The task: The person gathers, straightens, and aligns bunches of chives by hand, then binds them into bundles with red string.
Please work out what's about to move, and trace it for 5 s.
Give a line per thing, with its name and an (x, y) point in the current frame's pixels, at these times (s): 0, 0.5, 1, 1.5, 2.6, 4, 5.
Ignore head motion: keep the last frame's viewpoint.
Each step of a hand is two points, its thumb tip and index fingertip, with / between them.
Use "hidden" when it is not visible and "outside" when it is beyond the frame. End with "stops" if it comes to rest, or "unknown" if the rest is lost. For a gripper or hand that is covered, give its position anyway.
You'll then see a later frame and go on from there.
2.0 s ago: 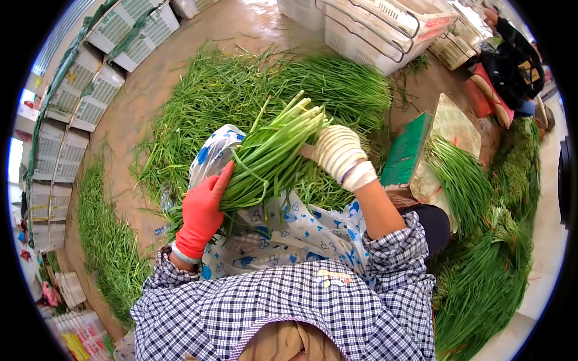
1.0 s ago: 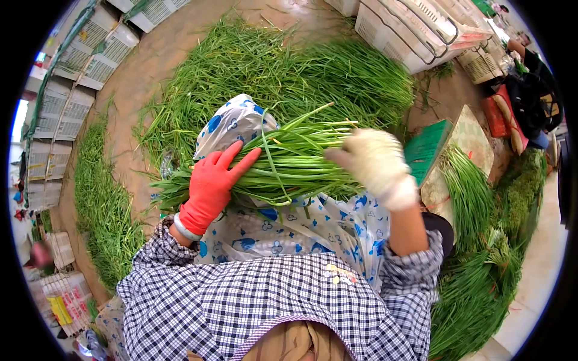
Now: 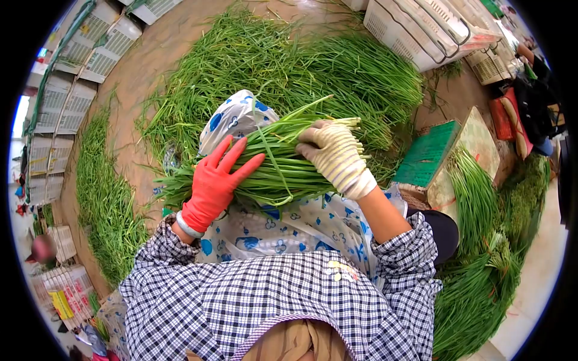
bunch of green chives: (274, 162) (289, 166) (284, 164) (283, 165) (286, 164) (286, 166) (304, 154)
left hand: (231, 172)/(261, 156) (234, 176)/(257, 158) (232, 173)/(261, 159) (236, 175)/(262, 159) (234, 176)/(256, 158) (239, 176)/(258, 160) (241, 214)/(255, 177)
right hand: (302, 149)/(304, 139) (460, 207)/(453, 192) (323, 156)/(332, 148) (329, 150)/(333, 150) (371, 141)/(372, 143) (332, 152)/(328, 155) (373, 141)/(364, 125)

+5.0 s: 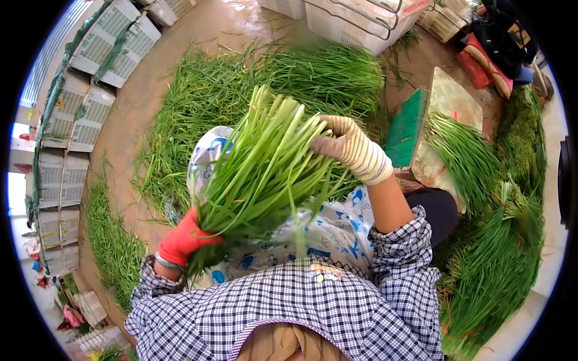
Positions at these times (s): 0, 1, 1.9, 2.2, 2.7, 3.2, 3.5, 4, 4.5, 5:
bunch of green chives: (257, 173) (289, 200) (253, 189) (243, 181) (272, 186) (283, 215) (274, 207) (265, 203) (264, 204) (264, 174)
left hand: (224, 239)/(229, 204) (258, 258)/(263, 228) (229, 263)/(241, 239) (227, 262)/(241, 241) (253, 257)/(258, 230) (228, 253)/(243, 202) (266, 159)/(274, 113) (299, 161)/(281, 115) (294, 153)/(288, 104) (246, 64)/(259, 35)
right hand: (310, 141)/(301, 129) (325, 135)/(337, 121) (358, 133)/(363, 131) (317, 177)/(309, 171) (370, 162)/(308, 131) (353, 172)/(293, 133) (338, 162)/(292, 131) (302, 141)/(287, 133) (311, 145)/(309, 138) (364, 78)/(359, 79)

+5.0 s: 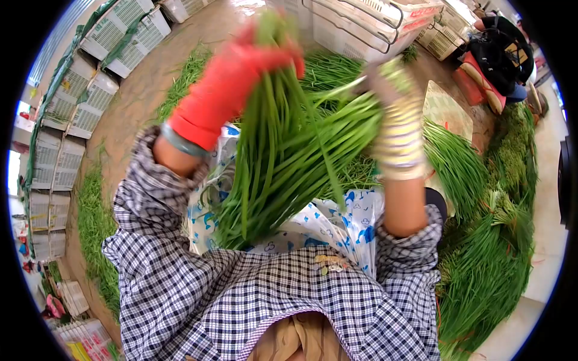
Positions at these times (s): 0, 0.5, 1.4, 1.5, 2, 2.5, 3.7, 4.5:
bunch of green chives: (284, 149) (246, 86) (287, 209) (294, 213) (301, 195) (299, 193) (300, 200) (417, 141)
left hand: (283, 53)/(290, 33) (132, 5)/(116, 6) (312, 158)/(317, 134) (315, 173)/(318, 143) (268, 190)/(293, 192) (267, 187)/(291, 187) (292, 204)/(309, 198) (223, 157)/(239, 140)
right hand: (375, 74)/(370, 76) (413, 42)/(419, 34) (330, 162)/(318, 151) (342, 170)/(330, 160) (359, 154)/(362, 129) (404, 139)/(406, 134) (332, 158)/(310, 120) (522, 127)/(526, 103)

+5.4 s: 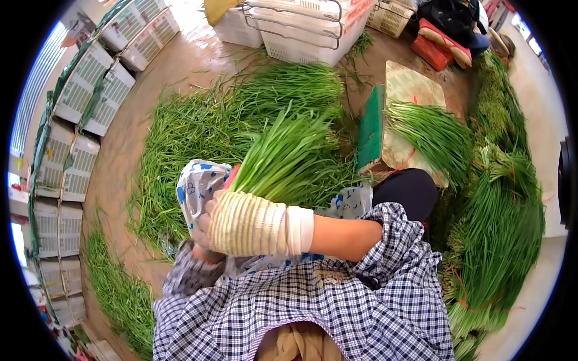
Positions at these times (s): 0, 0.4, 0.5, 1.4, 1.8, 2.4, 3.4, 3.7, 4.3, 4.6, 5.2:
bunch of green chives: (275, 162) (237, 217) (237, 210) (266, 111) (297, 120) (301, 142) (301, 139) (301, 138) (301, 139) (301, 138) (305, 142)
left hand: (227, 200)/(253, 175) (229, 287)/(249, 262) (233, 293)/(252, 269) (281, 170)/(298, 138) (309, 160)/(322, 152) (305, 175)/(320, 175) unknown
right hand: (244, 215)/(235, 220) (230, 313)/(222, 304) (231, 320)/(211, 312) (309, 77)/(306, 69) (320, 116)/(317, 115) (301, 133)/(302, 133) (303, 142)/(310, 141) (307, 147)/(311, 145) (316, 157)/(315, 140) (319, 158)/(319, 148) (311, 166)/(309, 165)

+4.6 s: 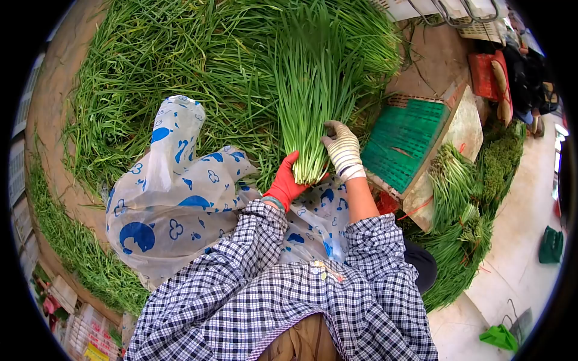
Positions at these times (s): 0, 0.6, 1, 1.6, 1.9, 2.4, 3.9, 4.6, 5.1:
left hand: (295, 151)/(314, 149) (303, 154)/(315, 155) (312, 159)/(328, 164) (307, 155)/(319, 153) (304, 155)/(318, 153) (303, 147)/(325, 151) (310, 162)/(313, 159) (310, 165)/(326, 162) (306, 170)/(316, 163)
right hand: (322, 139)/(326, 124) (316, 168)/(313, 165) (241, 207)/(225, 179) (307, 147)/(314, 145) (277, 173)/(280, 167) (308, 144)/(318, 144) (332, 136)/(337, 139) (228, 183)/(227, 168) (348, 87)/(347, 83)

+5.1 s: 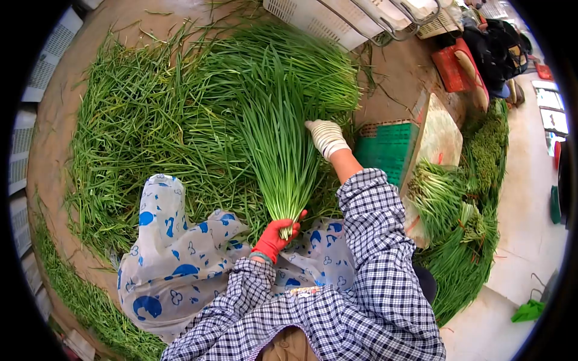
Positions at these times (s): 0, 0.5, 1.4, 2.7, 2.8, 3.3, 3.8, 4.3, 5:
bunch of green chives: (282, 149) (285, 154) (339, 298) (318, 319) (305, 318) outside (447, 321) (503, 304) (454, 219)
left hand: (289, 221)/(299, 211) (291, 224)/(300, 215) outside/(310, 346) outside/(285, 360) outside/(265, 359) unknown
right hand: (315, 132)/(313, 128) (357, 175)/(360, 172) (427, 261)/(428, 244) (463, 322)/(470, 310) (465, 314)/(486, 299) (476, 278)/(494, 246) unknown

